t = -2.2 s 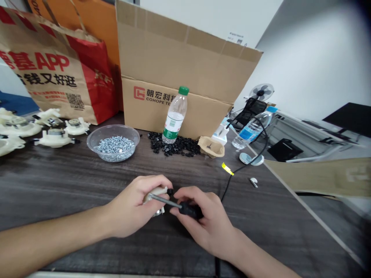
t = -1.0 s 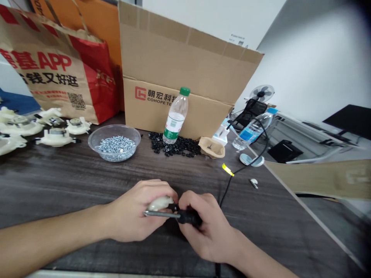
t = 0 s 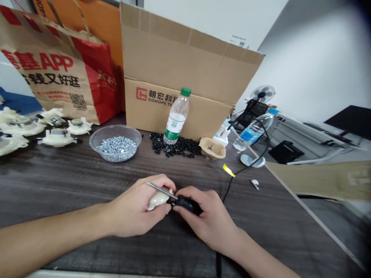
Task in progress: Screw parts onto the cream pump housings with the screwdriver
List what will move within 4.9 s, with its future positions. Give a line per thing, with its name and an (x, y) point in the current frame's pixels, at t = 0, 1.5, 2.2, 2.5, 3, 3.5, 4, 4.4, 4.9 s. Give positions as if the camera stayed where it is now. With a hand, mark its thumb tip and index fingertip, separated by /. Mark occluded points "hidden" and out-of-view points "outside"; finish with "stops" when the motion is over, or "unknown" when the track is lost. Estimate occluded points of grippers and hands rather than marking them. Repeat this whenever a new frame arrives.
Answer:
black-handled screwdriver: (178, 199) (176, 206) (176, 207) (176, 206) (176, 204) (176, 202) (177, 203) (177, 198) (179, 196)

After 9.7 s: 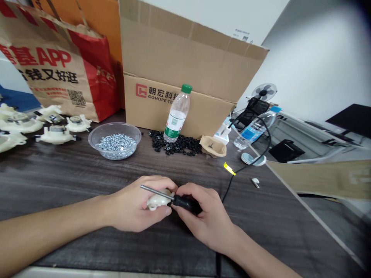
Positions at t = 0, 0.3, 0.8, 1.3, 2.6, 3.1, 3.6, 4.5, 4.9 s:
cream pump housing: (159, 201) (159, 201) (159, 201) (159, 201) (159, 201) (159, 200) (159, 201) (157, 191) (154, 179)
black-handled screwdriver: (174, 199) (175, 199) (174, 200) (174, 199) (174, 199) (174, 198) (176, 198) (182, 191) (189, 180)
left hand: (167, 206)/(177, 199) (168, 207)/(176, 199) (167, 208)/(176, 200) (167, 207)/(175, 200) (168, 208)/(175, 200) (168, 208)/(178, 198) (169, 207)/(183, 201) (168, 195)/(179, 185) (166, 182)/(173, 172)
right hand: (178, 205)/(176, 202) (179, 206)/(177, 202) (178, 205)/(176, 203) (178, 205)/(176, 203) (178, 205)/(177, 203) (178, 206)/(176, 201) (181, 203)/(184, 201) (180, 198)/(185, 195) (188, 188)/(188, 188)

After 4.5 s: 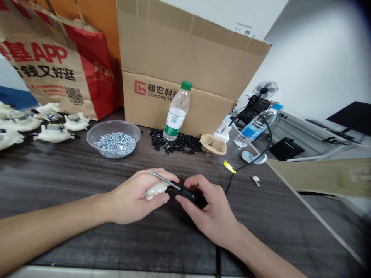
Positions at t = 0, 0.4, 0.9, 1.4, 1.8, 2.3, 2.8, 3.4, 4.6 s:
cream pump housing: (157, 190) (153, 178) (145, 164) stops
black-handled screwdriver: (181, 190) (189, 179) (186, 180) stops
left hand: (167, 194)/(178, 183) (165, 181)/(172, 170) (159, 163)/(163, 153) (159, 165)/(163, 154) (158, 164)/(163, 154) (159, 163)/(163, 154) (159, 164)/(163, 154) stops
right hand: (180, 196)/(185, 193) (188, 186)/(188, 186) (187, 186)/(187, 191) stops

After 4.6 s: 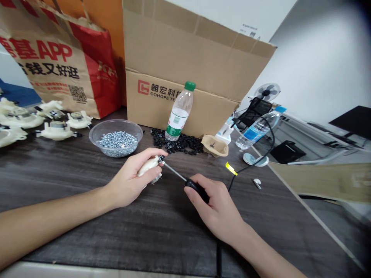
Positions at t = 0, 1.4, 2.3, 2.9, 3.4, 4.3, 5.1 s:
left hand: (163, 166)/(167, 156) (162, 171)/(168, 161) (163, 173)/(169, 163) (163, 172)/(170, 164) (163, 173)/(170, 164) stops

